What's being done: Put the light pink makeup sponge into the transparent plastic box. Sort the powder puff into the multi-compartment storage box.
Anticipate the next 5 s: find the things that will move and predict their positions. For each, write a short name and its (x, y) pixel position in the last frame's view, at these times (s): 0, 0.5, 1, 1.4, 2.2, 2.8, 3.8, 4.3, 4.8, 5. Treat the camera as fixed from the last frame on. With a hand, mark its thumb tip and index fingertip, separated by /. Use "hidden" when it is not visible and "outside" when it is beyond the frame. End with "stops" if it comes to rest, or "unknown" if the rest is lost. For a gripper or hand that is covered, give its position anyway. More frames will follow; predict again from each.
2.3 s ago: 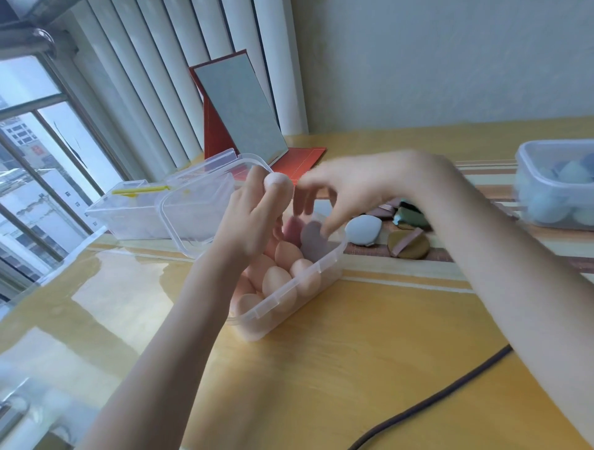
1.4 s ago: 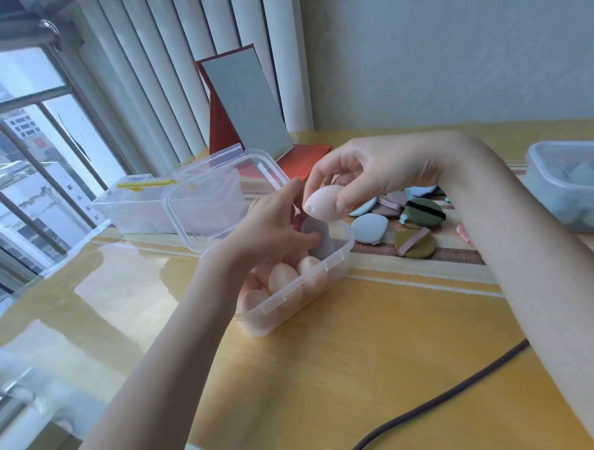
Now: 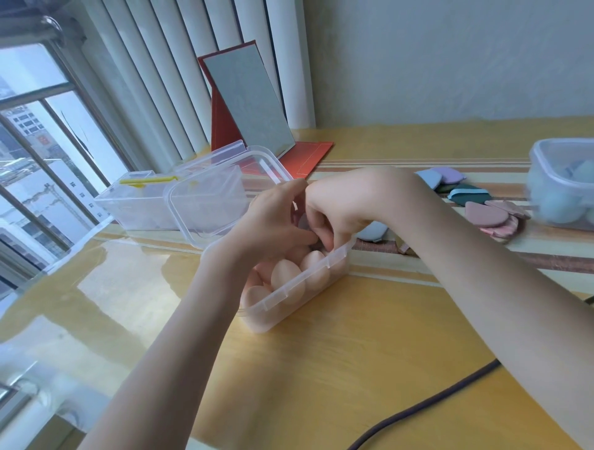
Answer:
clear lidded box of pink sponges: (292, 276) (292, 276) (292, 276) (292, 276) (299, 265) (279, 292) outside outside (572, 134) (572, 134)
left hand: (318, 238)/(311, 209) (313, 230)/(310, 204) (316, 232)/(314, 209) (322, 230)/(317, 218) (179, 230)/(220, 227) (290, 318)/(260, 251) outside outside/(541, 113) (186, 180)/(160, 159) (129, 215)/(100, 209)
right hand: (338, 246)/(324, 256) (330, 252)/(335, 243) (325, 219)/(323, 219) (317, 223)/(321, 214) (342, 154)/(352, 197) (326, 301)/(310, 227) outside outside (264, 179)/(261, 164) (192, 214)/(194, 155)

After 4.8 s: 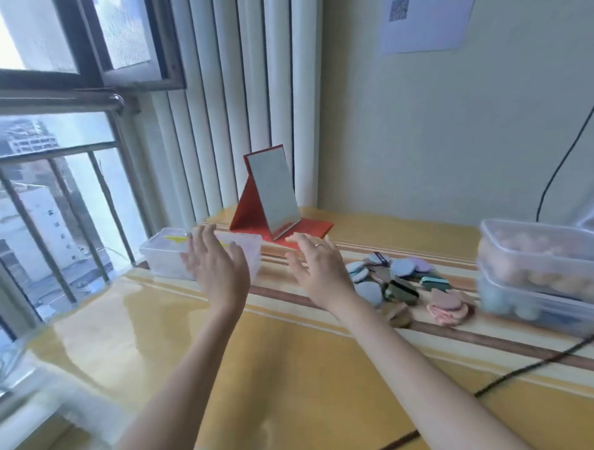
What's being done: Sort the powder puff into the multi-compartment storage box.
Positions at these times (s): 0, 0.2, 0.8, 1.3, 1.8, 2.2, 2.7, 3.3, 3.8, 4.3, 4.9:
clear compartment box with yellow handle: (190, 253) (190, 253) (221, 279) (247, 297) (249, 297) (246, 300) (246, 298) (250, 306) (238, 309) stops
light blue powder puff: (351, 267) (351, 267) (351, 267) (351, 267) (351, 267) (351, 267) (351, 267) (351, 267) (351, 267) (349, 268) (358, 253)
left hand: (228, 245)/(211, 227) (173, 265)/(148, 257) (176, 264)/(168, 255) (220, 310)/(201, 294) (221, 303)/(201, 287) (220, 287)/(196, 274) (176, 254)/(184, 251) (235, 284)/(225, 272) (319, 270)/(329, 257) (365, 305)/(364, 272) (356, 272)/(338, 255)
right hand: (289, 253)/(286, 241) (224, 270)/(233, 226) (246, 288)/(249, 249) (280, 299)/(287, 274) (281, 290)/(289, 268) (274, 303)/(260, 285) (261, 317)/(259, 306) (272, 292)/(272, 282) (356, 267)/(352, 272) (365, 271)/(345, 263) (365, 253)/(360, 249)

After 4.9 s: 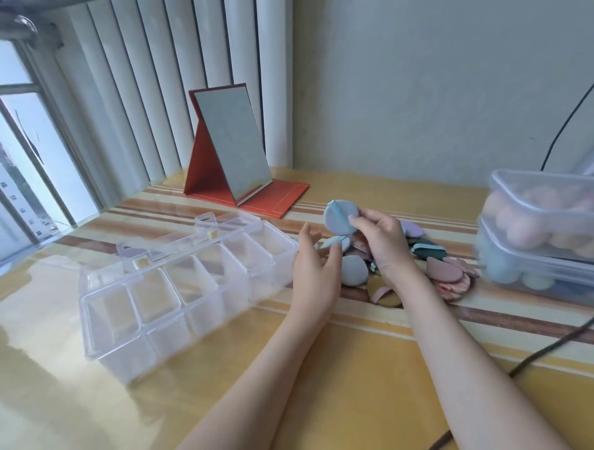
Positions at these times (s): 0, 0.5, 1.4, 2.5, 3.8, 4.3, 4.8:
light blue powder puff: (341, 217) (324, 252) hidden (332, 248) (313, 243) (307, 239) (305, 240)
round pale blue powder puff: (354, 270) (354, 270) (354, 270) (354, 270) (356, 271) (321, 243) (324, 247)
left hand: (337, 241)/(315, 220) (319, 253)/(316, 229) (333, 270)/(324, 257) (323, 246)/(329, 229) (305, 242)/(305, 218) (315, 233)/(308, 218) (316, 248)/(305, 220)
right hand: (348, 218)/(343, 212) (337, 237)/(333, 236) (309, 253)/(296, 230) (423, 227)/(399, 219) (347, 267)/(349, 256) (351, 248)/(340, 250) (369, 226)/(358, 218)

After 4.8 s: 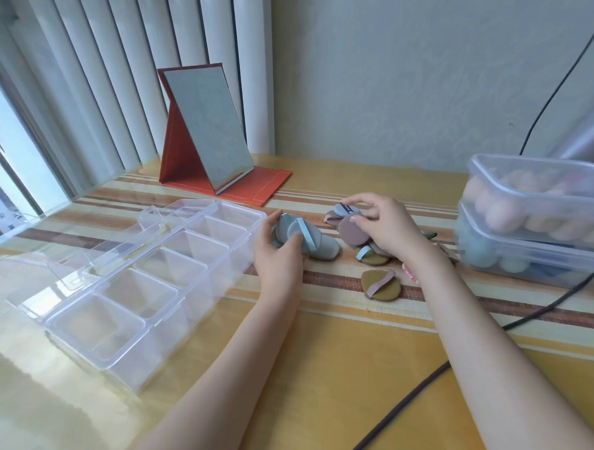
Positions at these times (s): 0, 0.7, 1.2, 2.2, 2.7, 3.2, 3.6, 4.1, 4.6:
light blue powder puff: (285, 228) (283, 228) (232, 209) (116, 243) (137, 230) (154, 237) (145, 238) (144, 243) (154, 249)
round pale blue powder puff: (304, 236) (304, 236) (242, 205) (144, 238) (169, 234) (185, 242) (185, 248) (192, 294) (195, 297)
light blue teardrop powder puff: (326, 248) (338, 221) (252, 194) (231, 252) (182, 292) (184, 297) stops
blue powder puff with ribbon: hidden hidden hidden hidden hidden hidden (152, 237) (151, 241) (181, 246)
left hand: (297, 237)/(286, 208) (292, 233)/(284, 210) (249, 213)/(241, 175) (123, 239)/(106, 228) (150, 227)/(141, 209) (170, 238)/(163, 216) (117, 234)/(127, 216) (119, 236)/(129, 221) (157, 233)/(178, 221)
right hand: (351, 213)/(340, 205) (334, 207)/(338, 216) (259, 187)/(266, 209) (238, 231)/(248, 225) (193, 271)/(194, 293) (197, 237)/(198, 243) (199, 231)/(220, 244) (186, 272)/(214, 292) (184, 233)/(200, 231)

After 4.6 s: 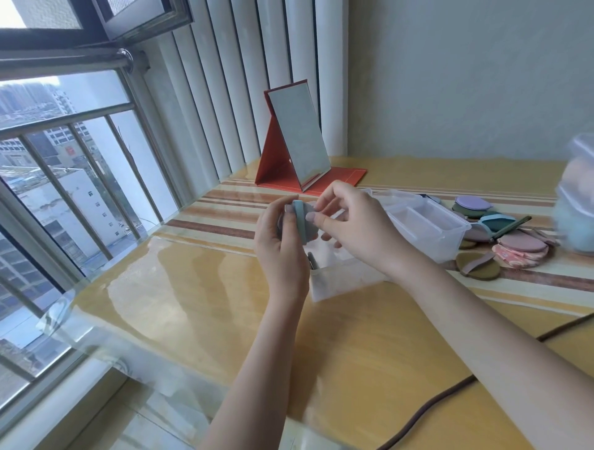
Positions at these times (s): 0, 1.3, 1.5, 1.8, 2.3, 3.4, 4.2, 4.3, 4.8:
blue powder puff with ribbon: (303, 221) (319, 258) stops
blue powder puff with ribbon: hidden (301, 215) (309, 216) (327, 210) (323, 227) (324, 256) stops
left hand: (286, 211)/(299, 203) (286, 207)/(293, 202) (292, 208)/(300, 204) (270, 228)/(284, 205) (308, 224)/(325, 254) (285, 230)/(295, 220) (296, 234)/(304, 238) (296, 235)/(304, 236) (298, 232)/(316, 237)
right hand: (306, 211)/(317, 210) (315, 206)/(315, 196) (318, 211)/(320, 206) (332, 199)/(336, 195) (321, 216)/(324, 211) (311, 234)/(304, 241) (312, 256)/(323, 257) (313, 249)/(325, 256) (313, 229)/(325, 240)

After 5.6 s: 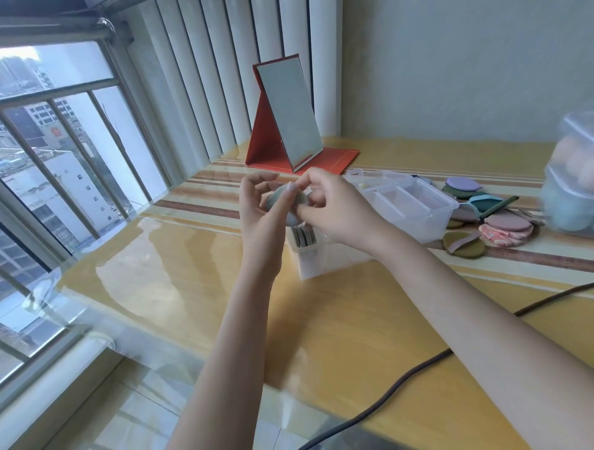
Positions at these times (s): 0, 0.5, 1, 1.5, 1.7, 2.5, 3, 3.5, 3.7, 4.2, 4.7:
light blue powder puff: (286, 204) (318, 198) (320, 199) (318, 203) (308, 200) (300, 213) (299, 217) (303, 215) (302, 214) (300, 217) (299, 219)
left hand: (292, 188)/(281, 181) (297, 213)/(301, 216) (302, 219)/(289, 222) (294, 211)/(289, 213) (297, 213)/(294, 222) (300, 217)/(300, 210) (312, 221)/(290, 226) (304, 216)/(294, 223) (303, 215)/(294, 223) (297, 218)/(290, 226) (304, 219)/(295, 230)
right hand: (289, 203)/(293, 195) (319, 191)/(325, 174) (319, 192)/(322, 178) (315, 199)/(316, 188) (303, 204)/(299, 193) (303, 211)/(300, 213) (301, 213)/(302, 201) (309, 209)/(297, 213) (307, 208)/(298, 214) (300, 206)/(288, 209) (304, 215)/(301, 212)

